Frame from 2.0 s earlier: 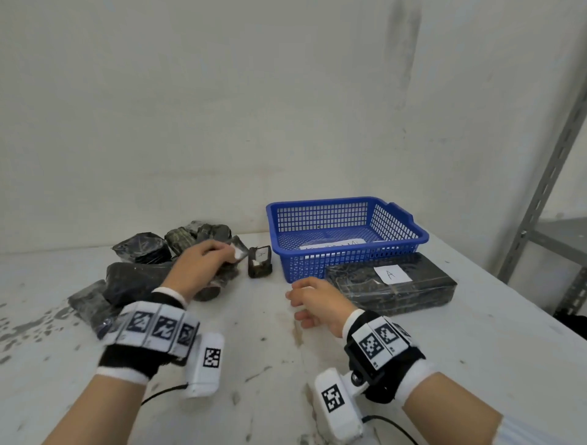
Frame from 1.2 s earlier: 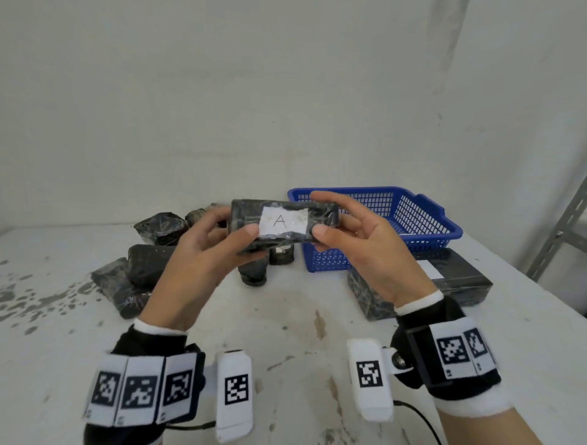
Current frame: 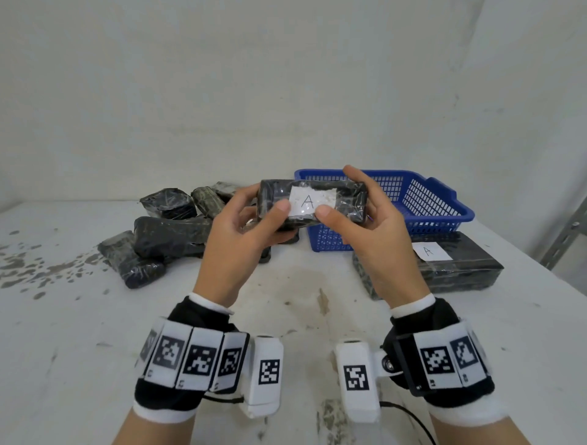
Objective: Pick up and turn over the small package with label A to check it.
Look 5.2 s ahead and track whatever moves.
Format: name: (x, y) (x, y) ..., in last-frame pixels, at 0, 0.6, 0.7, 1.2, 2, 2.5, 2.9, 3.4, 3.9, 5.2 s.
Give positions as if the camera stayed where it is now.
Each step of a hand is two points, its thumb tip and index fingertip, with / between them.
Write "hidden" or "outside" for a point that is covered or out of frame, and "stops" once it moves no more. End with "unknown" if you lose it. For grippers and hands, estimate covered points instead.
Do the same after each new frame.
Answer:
small black wrapped package labeled A: (312, 202) (312, 204) (311, 206) (308, 211) (304, 213) (295, 213) (297, 218) (303, 220) (294, 212) (291, 203)
left hand: (290, 201)/(280, 186) (279, 205)/(282, 192) (278, 205)/(283, 193) (284, 207)/(282, 198) (296, 205)/(279, 201) (275, 210)/(274, 198) (283, 217)/(277, 198) (294, 201)/(283, 200) (271, 201)/(270, 174) (271, 196)/(259, 175)
right hand: (323, 209)/(345, 166) (335, 203)/(339, 176) (341, 201)/(339, 178) (338, 198)/(336, 189) (317, 209)/(331, 184) (326, 213)/(324, 193) (314, 223)/(321, 203) (309, 221)/(323, 183) (326, 208)/(326, 181) (331, 201)/(338, 167)

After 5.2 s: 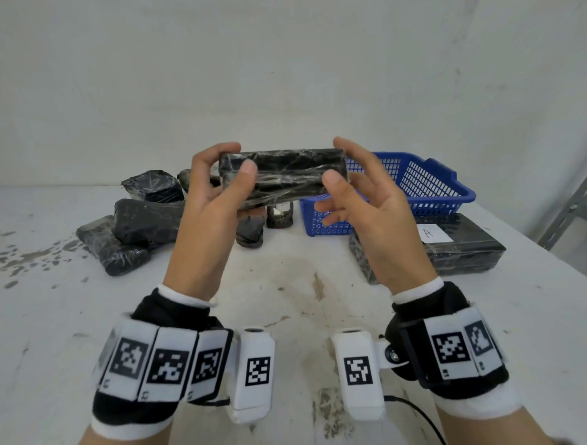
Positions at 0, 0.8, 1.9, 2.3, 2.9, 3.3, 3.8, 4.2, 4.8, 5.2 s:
small black wrapped package labeled A: (283, 176) (291, 196) (295, 193) (295, 199) (284, 193) (289, 198) (284, 193) (289, 195) (292, 193) (284, 193)
left hand: (260, 167)/(247, 144) (275, 189)/(263, 169) (269, 179)/(267, 175) (274, 174)/(269, 183) (254, 181)/(254, 168) (271, 191)/(264, 171) (260, 179)/(246, 154) (257, 176)/(257, 171) (261, 165)/(250, 154) (264, 182)/(257, 174)
right hand: (327, 174)/(335, 137) (301, 199)/(317, 184) (311, 193)/(319, 179) (302, 197)/(317, 166) (312, 184)/(312, 172) (302, 198)/(314, 192) (314, 182)/(324, 150) (324, 180)/(316, 160) (304, 201)/(324, 153) (318, 182)/(317, 172)

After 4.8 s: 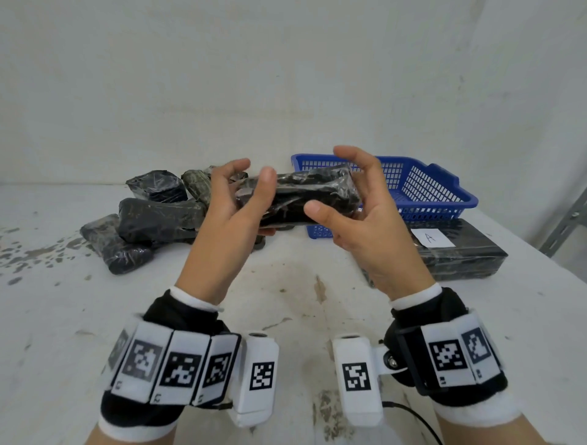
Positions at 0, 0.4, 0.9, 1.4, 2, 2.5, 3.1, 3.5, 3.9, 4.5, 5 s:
small black wrapped package labeled A: (296, 195) (289, 195) (295, 200) (290, 186) (292, 202) (293, 203) (302, 180) (306, 193) (296, 190) (298, 196) (298, 207)
left hand: (266, 167)/(256, 156) (269, 183)/(262, 175) (289, 181)/(267, 177) (264, 178)/(266, 174) (266, 179)/(271, 179) (278, 166)/(265, 152) (294, 196)/(291, 159) (293, 193)/(296, 169) (283, 192)/(276, 173) (295, 202)/(274, 170) (289, 189)/(286, 177)
right hand: (309, 203)/(329, 157) (322, 185)/(322, 174) (307, 203)/(321, 188) (320, 186)/(329, 151) (310, 198)/(320, 199) (303, 193)/(303, 182) (311, 189)/(312, 156) (316, 194)/(314, 175) (301, 205)/(321, 167) (306, 200)/(308, 167) (311, 184)/(299, 173)

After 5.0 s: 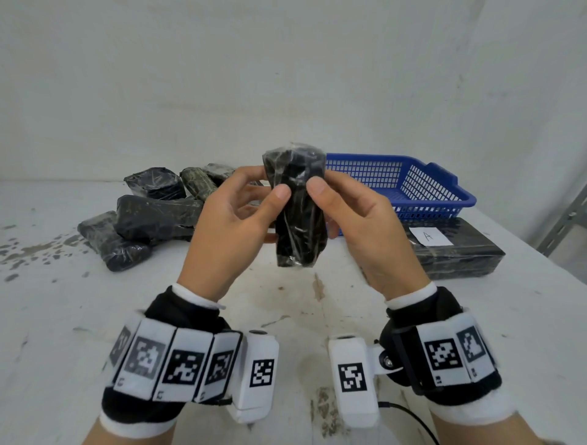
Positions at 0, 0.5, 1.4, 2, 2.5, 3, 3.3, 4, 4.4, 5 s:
small black wrapped package labeled A: (297, 205) (295, 191) (290, 176) (300, 193) (297, 203) (297, 189) (298, 185) (295, 181) (279, 174) (280, 188)
left hand: (288, 187)/(285, 174) (302, 193)/(290, 154) (286, 197)/(270, 164) (287, 191)/(284, 188) (290, 183)/(280, 169) (292, 189)/(283, 146) (291, 180)/(290, 154) (316, 205)/(279, 168) (276, 178)/(244, 133) (280, 185)/(254, 169)
right hand: (310, 181)/(298, 170) (315, 186)/(306, 163) (298, 209)/(317, 155) (305, 193)/(305, 167) (304, 181)/(301, 171) (307, 193)/(315, 148) (313, 185)/(308, 154) (324, 169)/(321, 146) (319, 186)/(321, 158) (315, 191)/(313, 160)

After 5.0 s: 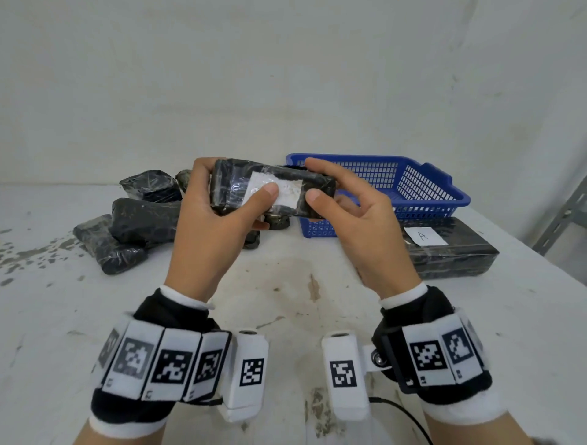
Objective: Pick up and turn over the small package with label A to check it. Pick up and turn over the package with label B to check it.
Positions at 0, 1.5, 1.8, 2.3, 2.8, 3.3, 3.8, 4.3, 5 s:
long dark wrapped package labeled B: (251, 239) (251, 239) (251, 239) (261, 195) (246, 187) (263, 100) (283, 141) (272, 167) (280, 176)
left hand: (272, 186)/(246, 171) (307, 185)/(291, 171) (307, 187)/(290, 173) (241, 193)/(232, 203) (251, 211)/(230, 212) (243, 199)/(234, 161) (240, 156)/(246, 150) (232, 154)/(244, 152) (290, 183)/(249, 160)
right hand: (307, 192)/(305, 162) (391, 204)/(394, 197) (395, 204)/(392, 204) (352, 180)/(352, 188) (323, 192)/(327, 209) (359, 126)/(330, 128) (366, 164)/(365, 128) (339, 177)/(355, 134) (323, 185)/(353, 137)

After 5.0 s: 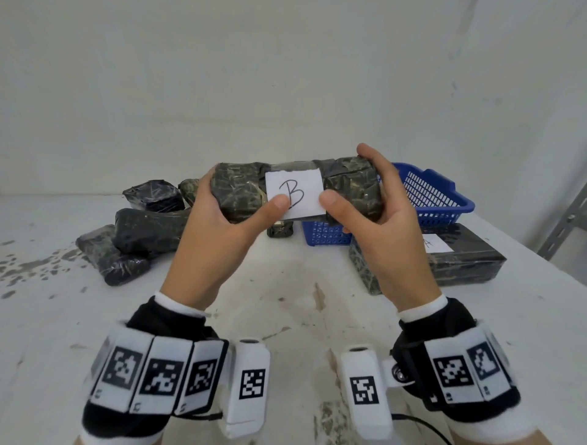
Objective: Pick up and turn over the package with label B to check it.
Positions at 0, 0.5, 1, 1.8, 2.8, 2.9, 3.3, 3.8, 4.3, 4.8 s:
left hand: (296, 193)/(255, 169) (290, 185)/(241, 157) (238, 175)/(231, 165) (280, 192)/(243, 160) (242, 171)/(241, 177) (249, 172)/(243, 180) (281, 194)/(244, 176) (272, 176)/(256, 184) (277, 187)/(245, 154) (257, 193)/(250, 167)
right hand: (330, 194)/(358, 146) (321, 200)/(357, 148) (351, 183)/(353, 159) (317, 203)/(361, 141) (352, 181)/(337, 179) (347, 183)/(337, 189) (312, 206)/(333, 180) (321, 194)/(342, 182) (348, 182)/(365, 144) (353, 181)/(356, 160)

